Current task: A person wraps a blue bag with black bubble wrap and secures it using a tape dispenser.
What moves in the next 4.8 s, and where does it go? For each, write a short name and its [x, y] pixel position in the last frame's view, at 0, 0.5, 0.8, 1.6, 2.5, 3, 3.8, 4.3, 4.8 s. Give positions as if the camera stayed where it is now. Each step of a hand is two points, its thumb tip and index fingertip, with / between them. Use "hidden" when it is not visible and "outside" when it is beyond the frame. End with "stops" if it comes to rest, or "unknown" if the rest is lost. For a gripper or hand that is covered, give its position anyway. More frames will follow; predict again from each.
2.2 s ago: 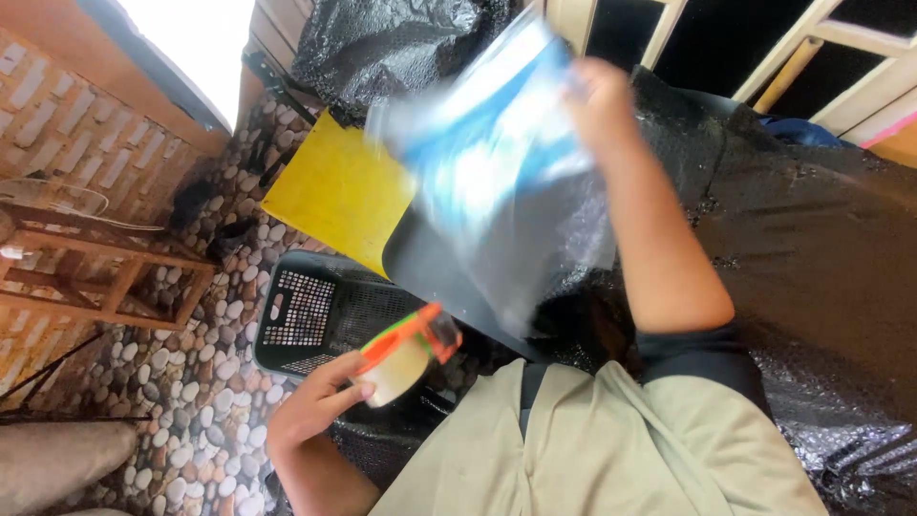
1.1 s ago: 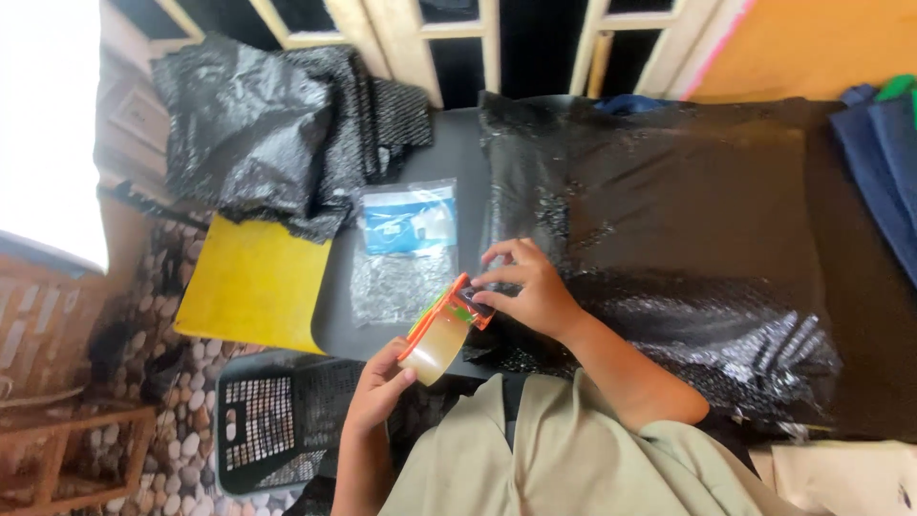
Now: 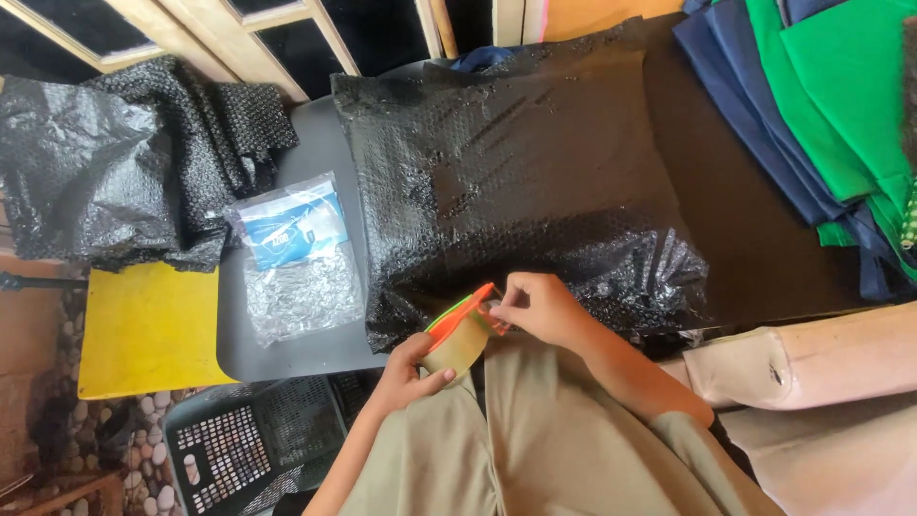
orange tape dispenser with tape roll: [461, 335] [464, 335] [455, 346] [259, 309] [255, 333] stops
strip of clear tape: hidden [544, 292] [514, 289] [440, 309] [484, 168] [489, 197] [453, 165] [442, 180] [441, 177]
left hand: [453, 367]/[442, 358] [451, 369]/[435, 366] [436, 374]/[423, 376] [288, 337]/[275, 342] [417, 231]/[408, 194] [435, 213]/[436, 200] [443, 200]/[438, 209] stops
right hand: [498, 314]/[507, 310] [563, 265]/[571, 270] [525, 257]/[537, 262] [447, 292]/[457, 290] [515, 159]/[504, 163] [517, 180]/[497, 187] [461, 155]/[464, 158] [442, 176]/[451, 173] [439, 180]/[458, 159]

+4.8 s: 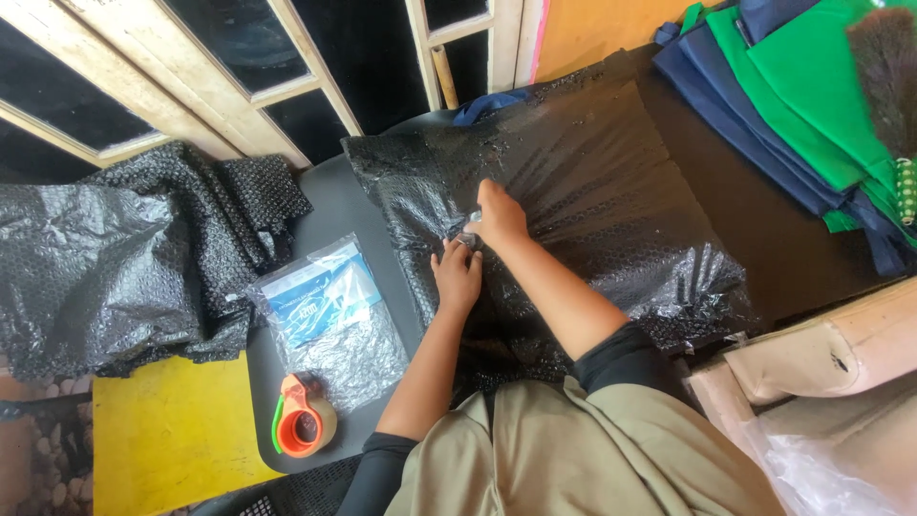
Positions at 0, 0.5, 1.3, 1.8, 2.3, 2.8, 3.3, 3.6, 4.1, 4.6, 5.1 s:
strip of clear tape: [470, 226] [462, 232] [453, 235] [457, 225] [441, 230] hidden hidden hidden hidden hidden hidden
left hand: [479, 253]/[474, 259] [481, 254]/[475, 259] [482, 255]/[478, 244] [473, 250]/[453, 238] [458, 259]/[434, 215] [453, 251]/[426, 212] [459, 257]/[450, 228] [461, 258]/[449, 231] [455, 291]/[444, 259] [508, 350]/[496, 321] [523, 342]/[506, 331]
right hand: [469, 229]/[485, 206] [461, 230]/[463, 225] [453, 246]/[454, 232] [455, 223]/[457, 218] [445, 236]/[446, 237] [445, 247]/[449, 252] [446, 251]/[457, 216] [441, 249]/[463, 216] [546, 226]/[543, 199] [571, 309]/[570, 288] [602, 322]/[589, 304]

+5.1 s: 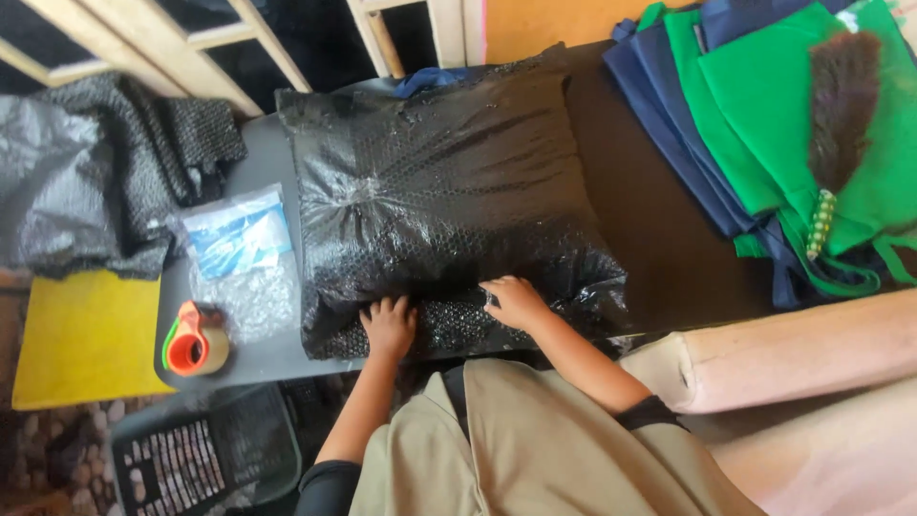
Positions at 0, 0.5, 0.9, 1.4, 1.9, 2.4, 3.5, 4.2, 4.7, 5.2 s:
orange tape dispenser with tape roll: [195, 344] [195, 344] [195, 344] [195, 344] [195, 344] [175, 345] [425, 335] [438, 322] [407, 314] [415, 341]
blue bag in black bubble wrap: [447, 208] [453, 208] [455, 207] [455, 207] [435, 177] [429, 186] stops
left hand: [417, 314]/[407, 301] [408, 326]/[401, 312] [261, 348]/[249, 346] [319, 309]/[274, 281] [331, 258]/[298, 233] [232, 301]/[183, 290] [399, 381]/[400, 308] [443, 368]/[419, 296] [405, 340]/[388, 347] [409, 368]/[403, 364]
right hand: [486, 306]/[482, 287] [509, 302]/[511, 287] [461, 362]/[459, 358] [468, 291]/[496, 268] [480, 228]/[527, 215] [497, 302]/[514, 283] [502, 301]/[513, 288] [454, 301]/[462, 288] [433, 295]/[438, 297] [432, 332]/[448, 332]

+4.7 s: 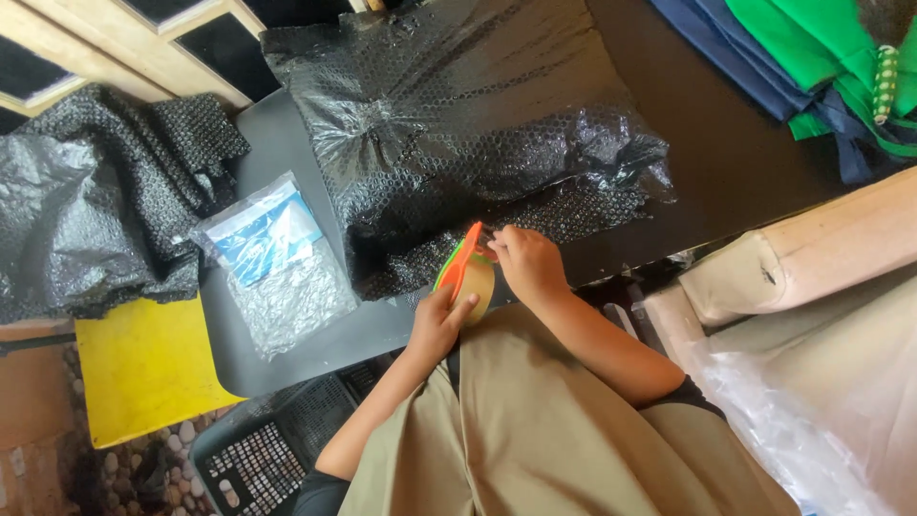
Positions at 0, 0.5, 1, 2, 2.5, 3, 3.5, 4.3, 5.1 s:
orange tape dispenser with tape roll: [467, 274] [487, 298] [519, 304] [524, 302] [528, 308] [548, 300] [575, 282] [547, 289] [493, 321]
left hand: [476, 299]/[458, 309] [491, 324]/[480, 322] [514, 348]/[497, 336] [520, 343]/[502, 340] [521, 346]/[500, 347] [545, 339]/[524, 339] [580, 329]/[562, 315] [542, 329]/[516, 324] [474, 349]/[472, 342]
right hand: [496, 246]/[501, 247] [510, 283]/[526, 279] [600, 249]/[616, 253] [630, 279]/[638, 277] [643, 260]/[646, 256] [670, 243]/[682, 237] [636, 257]/[643, 227] [577, 281]/[592, 279] [597, 270]/[619, 278]

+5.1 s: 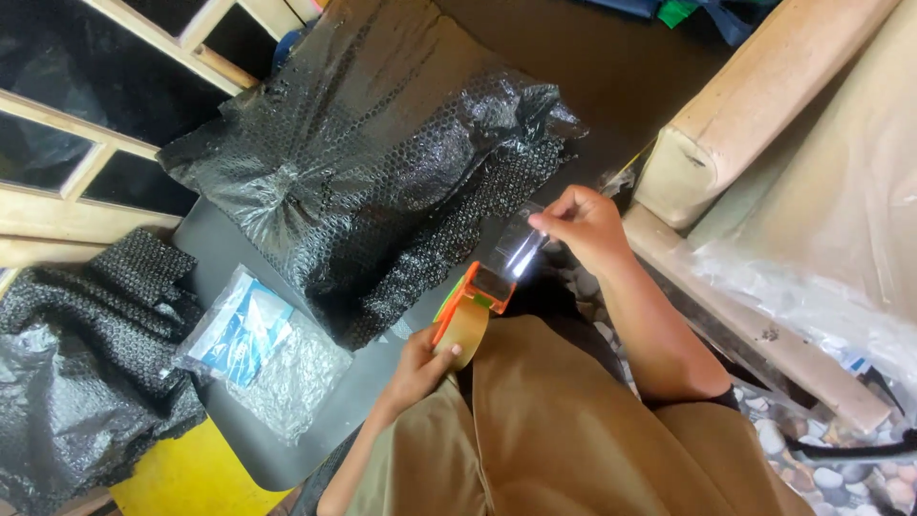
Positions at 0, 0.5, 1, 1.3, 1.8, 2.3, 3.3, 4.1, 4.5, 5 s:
orange tape dispenser with tape roll: [467, 312] [480, 300] [495, 284] [494, 286] [493, 286] [497, 285] [480, 273] [465, 295] [463, 297] [474, 280]
left hand: [460, 346]/[458, 341] [467, 334]/[471, 331] [483, 318]/[485, 311] [483, 322]/[479, 316] [485, 330]/[474, 324] [478, 322]/[477, 318] [484, 315]/[471, 311] [465, 334]/[452, 331] [467, 332]/[452, 336] [477, 317]/[461, 321]
right hand: [530, 224]/[554, 221] [531, 212]/[556, 210] [536, 201]/[556, 202] [518, 230]/[535, 233] [537, 234]/[554, 247] [589, 201]/[592, 194] [531, 191]/[532, 169] [482, 266]/[490, 264] [494, 271]/[502, 272] [502, 265]/[511, 254]

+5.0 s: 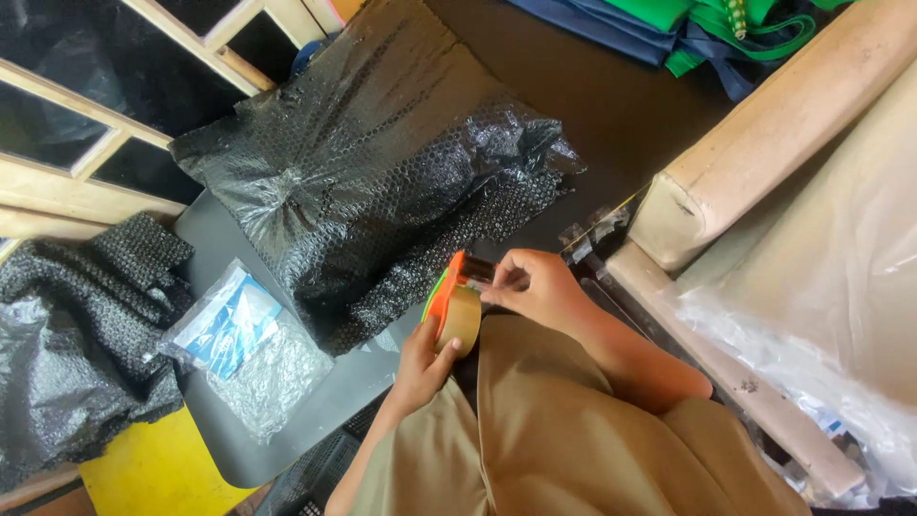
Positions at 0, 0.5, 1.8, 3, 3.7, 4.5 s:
orange tape dispenser with tape roll: [457, 304] [474, 297] [452, 321] [467, 313] [466, 302] [435, 315]
left hand: [456, 339]/[441, 342] [482, 335]/[461, 334] [451, 355]/[438, 354] [459, 352]/[443, 354] [466, 339]/[453, 342] [446, 350]/[422, 356]
right hand: [485, 293]/[494, 283] [518, 247]/[528, 240] [481, 278]/[488, 283] [545, 261]/[547, 253] [533, 246]/[536, 221] [458, 288]/[463, 287]

